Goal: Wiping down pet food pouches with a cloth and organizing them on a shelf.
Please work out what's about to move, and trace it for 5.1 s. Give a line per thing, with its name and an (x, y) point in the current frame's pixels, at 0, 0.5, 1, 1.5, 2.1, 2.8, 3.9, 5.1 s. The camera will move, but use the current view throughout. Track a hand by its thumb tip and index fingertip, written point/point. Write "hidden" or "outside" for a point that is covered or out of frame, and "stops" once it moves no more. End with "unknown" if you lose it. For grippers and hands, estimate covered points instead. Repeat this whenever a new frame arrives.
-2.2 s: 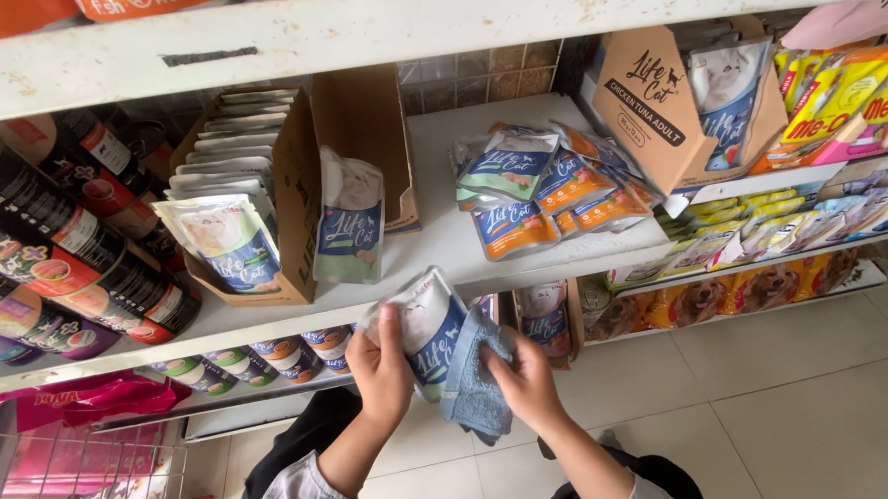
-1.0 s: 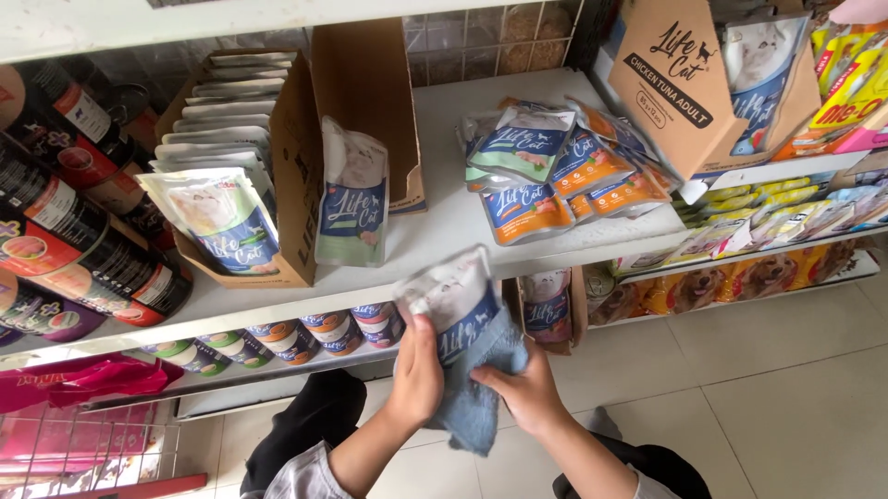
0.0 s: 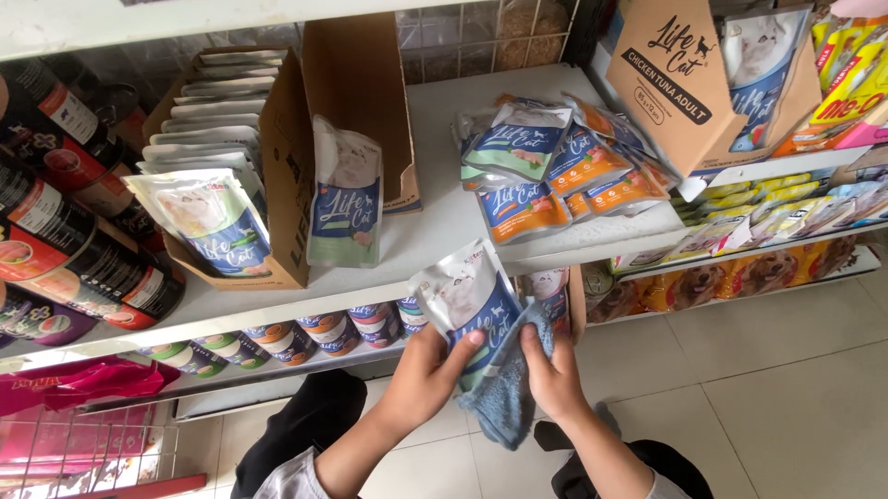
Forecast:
green and blue Life Cat pouch: (469, 313) (474, 388) (490, 325) (485, 319) (483, 323) (455, 316) (471, 338) (473, 329)
blue cloth: (509, 388) (514, 363) (522, 357) (518, 357) (514, 372) (494, 401) (467, 406) (472, 409)
left hand: (477, 336)/(468, 352) (470, 395)/(466, 396) (460, 329)/(470, 327) (478, 364)/(476, 335) (466, 360)/(465, 317) (473, 340)/(474, 333) (475, 367)/(475, 357) (471, 351)/(472, 339)
right hand: (524, 334)/(508, 345) (525, 330)/(518, 327) (538, 331)/(542, 310) (545, 311)/(530, 307) (538, 314)/(525, 316) (511, 340)/(496, 344) (478, 375)/(486, 350) (484, 364)/(489, 356)

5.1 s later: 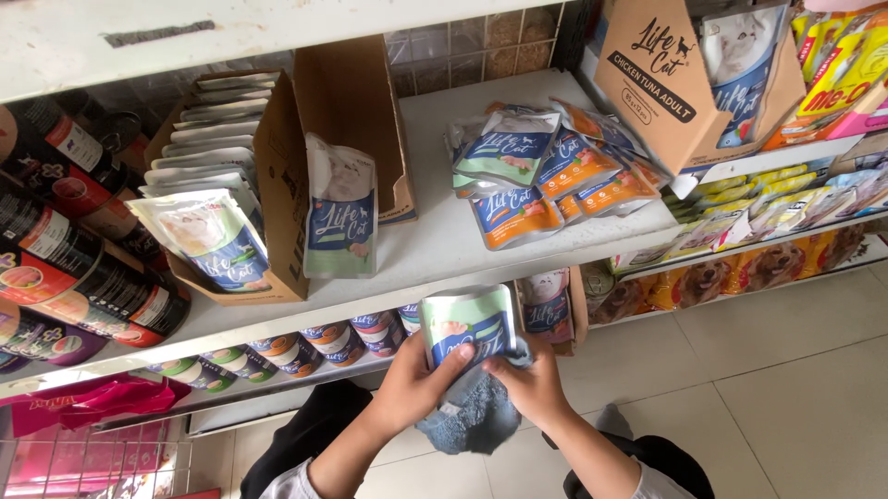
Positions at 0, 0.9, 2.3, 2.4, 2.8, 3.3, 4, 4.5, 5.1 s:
green and blue Life Cat pouch: (470, 333) (476, 338) (449, 325) (451, 328) (454, 325) (462, 334) (478, 344) (479, 340) (495, 346)
blue cloth: (472, 412) (477, 414) (466, 383) (470, 388) (490, 392) (481, 395) (479, 408) (471, 389) (487, 406)
left hand: (467, 354)/(469, 342) (476, 358)/(472, 342) (467, 359)/(454, 337) (473, 373)/(458, 337) (476, 378)/(459, 345) (467, 357)/(466, 349) (474, 357)/(465, 377) (463, 341)/(461, 358) (488, 356)/(477, 376)
right hand: (482, 367)/(488, 359) (497, 355)/(492, 358) (481, 370)/(473, 314) (478, 365)/(476, 320) (495, 341)/(497, 353) (495, 341)/(491, 332) (482, 350)/(496, 350) (483, 358)/(498, 349) (485, 357)/(508, 357)

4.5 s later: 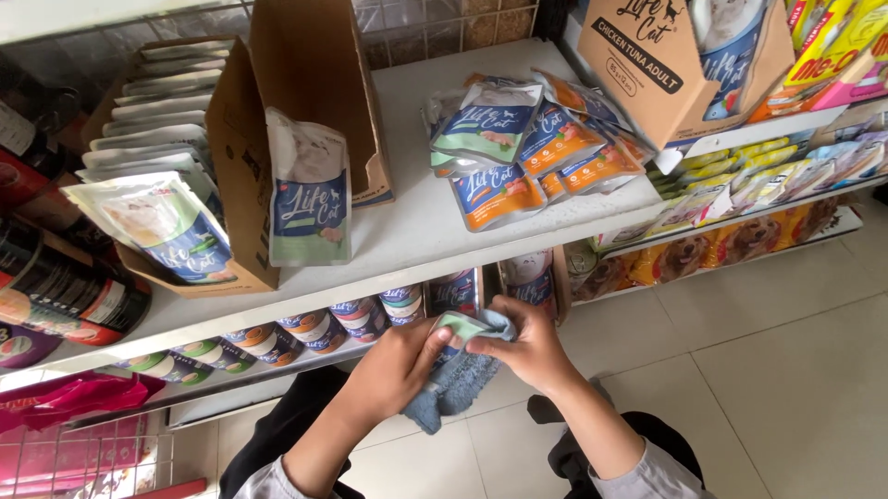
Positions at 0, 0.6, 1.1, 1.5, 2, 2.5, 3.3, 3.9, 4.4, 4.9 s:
green and blue Life Cat pouch: (465, 330) (482, 335) (469, 330) (446, 327) (455, 310) (441, 331) (472, 337) (475, 358) (472, 362) (477, 368)
blue cloth: (458, 380) (475, 396) (488, 370) (483, 353) (504, 316) (504, 325) (520, 304) (498, 313) (480, 314) (488, 313)
left hand: (448, 332)/(447, 349) (474, 345)/(464, 365) (483, 364)/(474, 340) (457, 334)/(466, 337) (458, 314)/(468, 273) (482, 363)/(453, 272) (521, 395)/(474, 288) (514, 389)/(487, 309) (512, 368)/(461, 298) (473, 327)/(467, 302)
right hand: (469, 348)/(485, 338) (472, 347)/(495, 346) (497, 327)/(487, 311) (492, 330)/(486, 319) (520, 293)/(513, 290) (524, 289)/(518, 283) (545, 308)/(552, 286) (488, 347)/(510, 334) (502, 357)/(491, 327) (506, 344)/(501, 313)

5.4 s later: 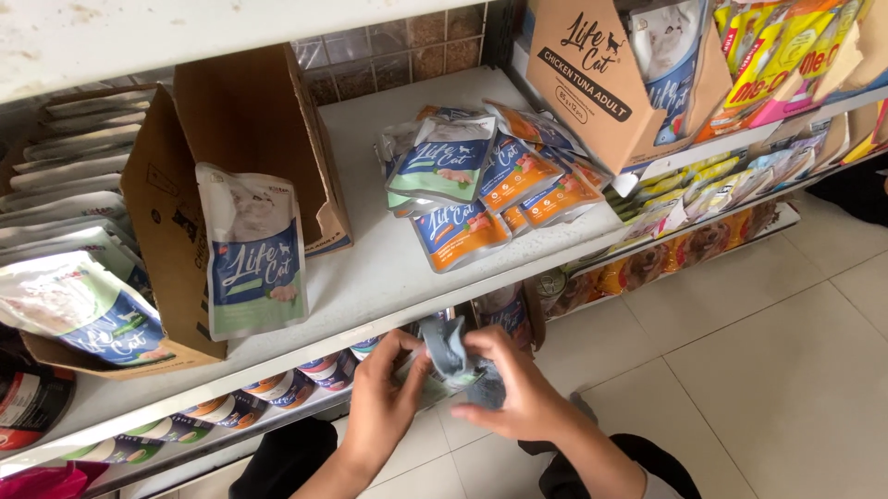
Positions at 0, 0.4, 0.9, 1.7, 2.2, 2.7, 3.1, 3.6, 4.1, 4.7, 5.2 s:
green and blue Life Cat pouch: (436, 385) (425, 384) (429, 371) (428, 386) (430, 384) (434, 388) (426, 388) (429, 382) (434, 374) (452, 407) (437, 421)
blue cloth: (455, 355) (456, 359) (460, 357) (464, 375) (461, 371) (459, 376) (460, 375) (458, 370) (466, 376) (510, 343) (447, 366)
left hand: (433, 356)/(427, 358) (419, 348)/(415, 355) (435, 367)/(427, 374) (430, 368)/(418, 378) (431, 372)/(418, 382) (424, 371)/(415, 380) (422, 367)/(412, 377) (424, 367)/(416, 374) (421, 365)/(412, 380) (436, 375)/(465, 363) (398, 422)/(449, 388)
right hand: (460, 405)/(459, 346) (464, 399)/(464, 361) (456, 405)/(459, 344) (454, 412)/(457, 361) (454, 423)/(453, 351) (448, 422)/(447, 350) (452, 425)/(448, 353) (451, 416)/(449, 349) (459, 385)/(460, 358) (539, 328)/(552, 299) (462, 456)/(416, 382)

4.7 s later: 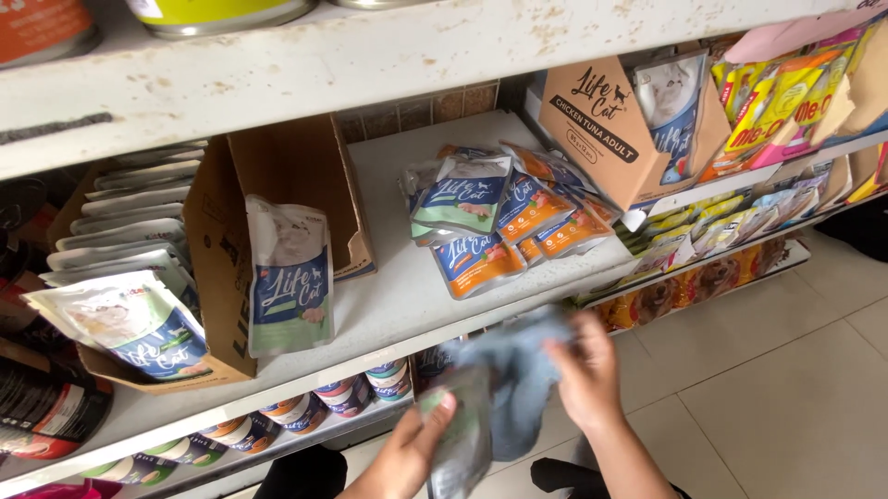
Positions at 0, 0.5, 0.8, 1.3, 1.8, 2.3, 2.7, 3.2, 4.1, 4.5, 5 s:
green and blue Life Cat pouch: (459, 434) (444, 451) (419, 420) (477, 393) (469, 422) (437, 405) (450, 413) (474, 423) (485, 409) (507, 442) (485, 445)
blue cloth: (516, 371) (455, 392) (477, 376) (502, 357) (519, 437) (464, 409) hidden hidden (524, 477) (482, 374) (524, 359)
left hand: (445, 402)/(472, 390) (406, 451)/(456, 418) (421, 392)/(425, 374) (482, 415)/(435, 351) (470, 426)/(471, 415) (447, 445)/(448, 376) (469, 446)/(450, 369) (468, 445)/(453, 377) (489, 429)/(485, 409) (479, 466)/(511, 438) (476, 475)/(502, 469)
right hand: (544, 357)/(556, 329) (470, 481)/(426, 408) unknown

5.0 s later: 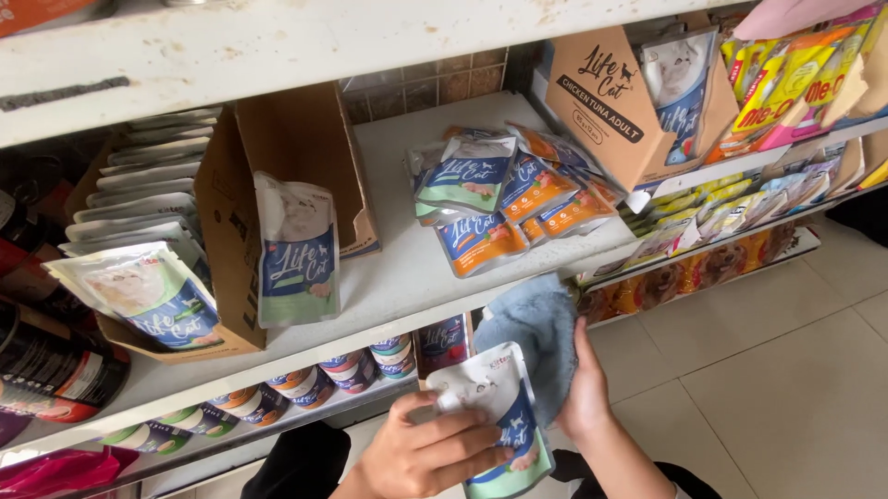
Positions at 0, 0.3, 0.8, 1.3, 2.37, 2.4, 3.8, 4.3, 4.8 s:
green and blue Life Cat pouch: (493, 420) (486, 415) (485, 429) (483, 392) (486, 412) (486, 412) (468, 415) (458, 469) (504, 443)
blue cloth: (533, 340) (548, 340) (480, 344) (504, 332) (492, 331) (492, 331) (475, 337) (471, 388) (496, 377)
left hand: (483, 449)/(509, 443) (477, 446)/(500, 435) (476, 439)/(500, 427) (473, 389)/(462, 359) (490, 394)/(490, 380) (490, 393)/(490, 378) (464, 378)/(467, 383) (454, 402)/(463, 409) (526, 454)/(519, 440)
right hand: (581, 321)/(527, 315) (600, 322)/(550, 303) (506, 398)/(491, 375) (511, 380)/(501, 345) (519, 373)/(506, 334) (519, 372)/(506, 334) (502, 385)/(489, 345) (464, 454)/(450, 439) (519, 372)/(500, 394)

